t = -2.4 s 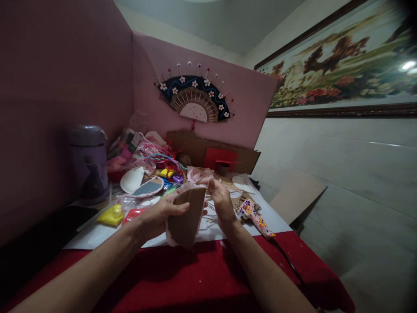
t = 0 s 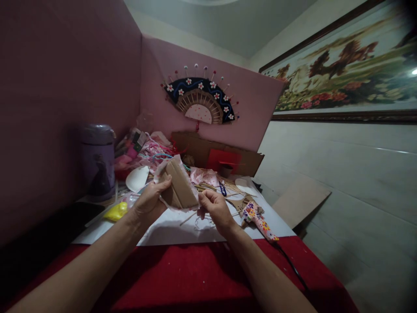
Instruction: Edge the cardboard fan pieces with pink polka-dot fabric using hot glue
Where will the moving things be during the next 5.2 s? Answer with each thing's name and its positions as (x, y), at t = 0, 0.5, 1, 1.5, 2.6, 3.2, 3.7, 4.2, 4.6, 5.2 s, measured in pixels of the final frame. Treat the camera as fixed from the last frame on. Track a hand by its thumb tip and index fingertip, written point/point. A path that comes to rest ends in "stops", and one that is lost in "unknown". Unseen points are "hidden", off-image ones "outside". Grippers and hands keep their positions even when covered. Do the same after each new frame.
semicircular cardboard piece with pink polka-dot fabric: (178, 185) (176, 184) (175, 183) (174, 182) (192, 211) (193, 217) (189, 207) (184, 192) (183, 189) (180, 187)
left hand: (175, 177)/(175, 168) (175, 177)/(176, 172) (171, 175)/(170, 166) (170, 175)/(167, 162) (194, 200)/(200, 189) (196, 204)/(203, 196) (192, 194)/(197, 183) (183, 182)/(184, 169) (180, 180)/(183, 170) (179, 179)/(179, 167)
right hand: (198, 193)/(200, 204) (189, 200)/(193, 208) (206, 185)/(193, 208) (194, 195)/(189, 207) (211, 184)/(206, 190) (210, 191)/(204, 189) (206, 189)/(199, 186) (207, 187)/(200, 195) (199, 192)/(200, 196) (201, 198)/(196, 196)

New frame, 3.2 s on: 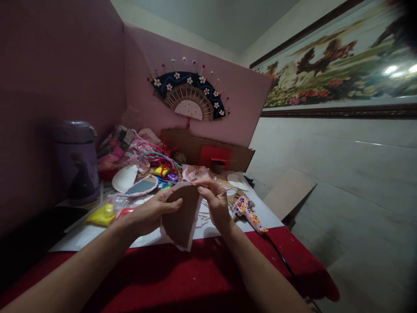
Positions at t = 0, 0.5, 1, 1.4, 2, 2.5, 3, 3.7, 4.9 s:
semicircular cardboard piece with pink polka-dot fabric: (182, 216) (178, 206) (173, 190) (171, 188) (168, 186) (168, 185) (169, 185) (169, 187) (173, 192)
left hand: (185, 203)/(193, 193) (180, 192)/(186, 181) (171, 181)/(173, 167) (168, 179)/(172, 168) (167, 178)/(167, 165) (166, 177)/(166, 166) (165, 178)/(169, 171) (168, 179)/(170, 166) (172, 182)/(173, 171)
right hand: (200, 188)/(193, 186) (195, 187)/(188, 183) (197, 184)/(190, 193) (188, 190)/(190, 194) (190, 196)/(185, 194) (189, 189)/(189, 197) (187, 191)/(191, 199) (188, 191)/(188, 196) (195, 188)/(190, 194)

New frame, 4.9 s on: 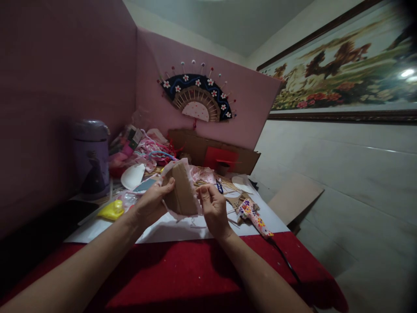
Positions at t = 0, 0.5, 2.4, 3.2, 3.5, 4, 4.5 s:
semicircular cardboard piece with pink polka-dot fabric: (180, 190) (178, 187) (182, 182) (182, 183) (183, 186) stops
left hand: (180, 181)/(180, 170) (176, 179)/(178, 171) (177, 175)/(186, 164) (169, 167)/(182, 163) (175, 173)/(188, 170) (174, 173)/(189, 168) (172, 176)/(191, 177)
right hand: (202, 188)/(197, 193) (194, 191)/(195, 196) (190, 193)/(198, 202) (191, 193)/(198, 193) (193, 195)/(200, 191) (193, 196)/(199, 193) (194, 195)/(200, 189)

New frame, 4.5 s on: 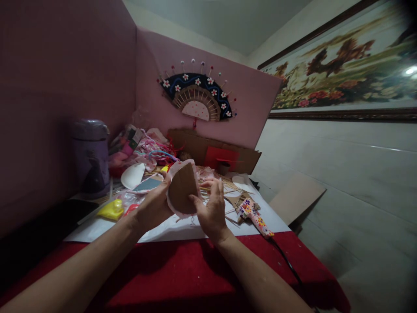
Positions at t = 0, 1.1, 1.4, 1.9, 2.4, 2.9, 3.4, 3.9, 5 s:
left hand: (172, 175)/(191, 176) (173, 177)/(193, 181) (173, 176)/(195, 181) (182, 183)/(194, 182) (176, 179)/(184, 173) (173, 177)/(182, 171) (173, 176)/(181, 171) (173, 176)/(181, 173) (177, 179)/(186, 179)
right hand: (194, 195)/(200, 188) (194, 194)/(198, 191) (194, 194)/(198, 191) (194, 194)/(198, 192) (203, 183)/(196, 191) (199, 185)/(200, 197) (199, 185)/(201, 198) (199, 185)/(201, 198) (185, 196)/(187, 202)

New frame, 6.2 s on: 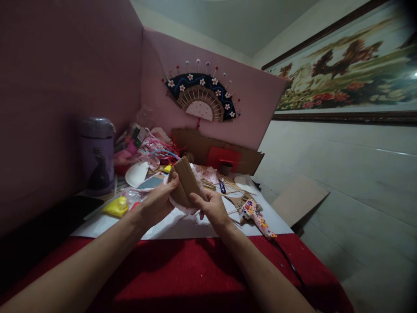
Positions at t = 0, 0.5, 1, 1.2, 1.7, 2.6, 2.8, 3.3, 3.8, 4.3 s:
semicircular cardboard piece with pink polka-dot fabric: (185, 185) (184, 185) (182, 189) (182, 190) (180, 192) (180, 192) (182, 190) (182, 189) (182, 187) (185, 181)
left hand: (181, 176)/(189, 174) (186, 183)/(189, 177) (176, 171)/(179, 160) (176, 172)/(180, 162) (176, 171)/(177, 167) (175, 170)/(176, 165) (177, 171)/(179, 168) (174, 168)/(178, 165) (184, 186)/(185, 170) (190, 188)/(193, 180)
right hand: (190, 194)/(193, 200) (189, 196)/(192, 200) (187, 199)/(190, 203) (187, 200)/(191, 203) (186, 202)/(189, 204) (187, 200)/(190, 204) (189, 199)/(191, 202) (190, 197)/(192, 201) (190, 196)/(194, 201) (192, 193)/(194, 197)

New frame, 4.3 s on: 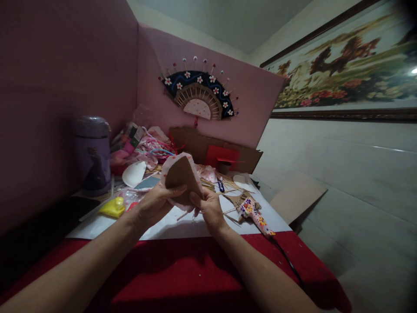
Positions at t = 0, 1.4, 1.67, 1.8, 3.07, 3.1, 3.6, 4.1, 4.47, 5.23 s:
semicircular cardboard piece with pink polka-dot fabric: (182, 181) (174, 175) (174, 175) (174, 175) (178, 180) stops
floral hot glue gun: (253, 213) (253, 213) (253, 210) (253, 211) (265, 197) (263, 198) (271, 186) (257, 196) (253, 196) (263, 188)
small folded cardboard scrap: hidden hidden (243, 212) (243, 212) (243, 212) (243, 212) (248, 206) (243, 208) (240, 209) (240, 221)
left hand: (188, 188)/(191, 179) (179, 179)/(176, 168) (180, 178)/(177, 165) (181, 179)/(178, 166) (185, 182)/(180, 171) (185, 182)/(180, 172) (185, 182)/(179, 168) (184, 183)/(180, 173) stops
right hand: (189, 193)/(192, 197) (223, 186)/(218, 182) (251, 216)/(256, 208) (254, 221)/(255, 209) (265, 207)/(263, 198) (265, 207)/(263, 198) (260, 193)/(261, 192) (249, 202)/(256, 196) (246, 207)/(254, 198) (256, 199)/(262, 191)

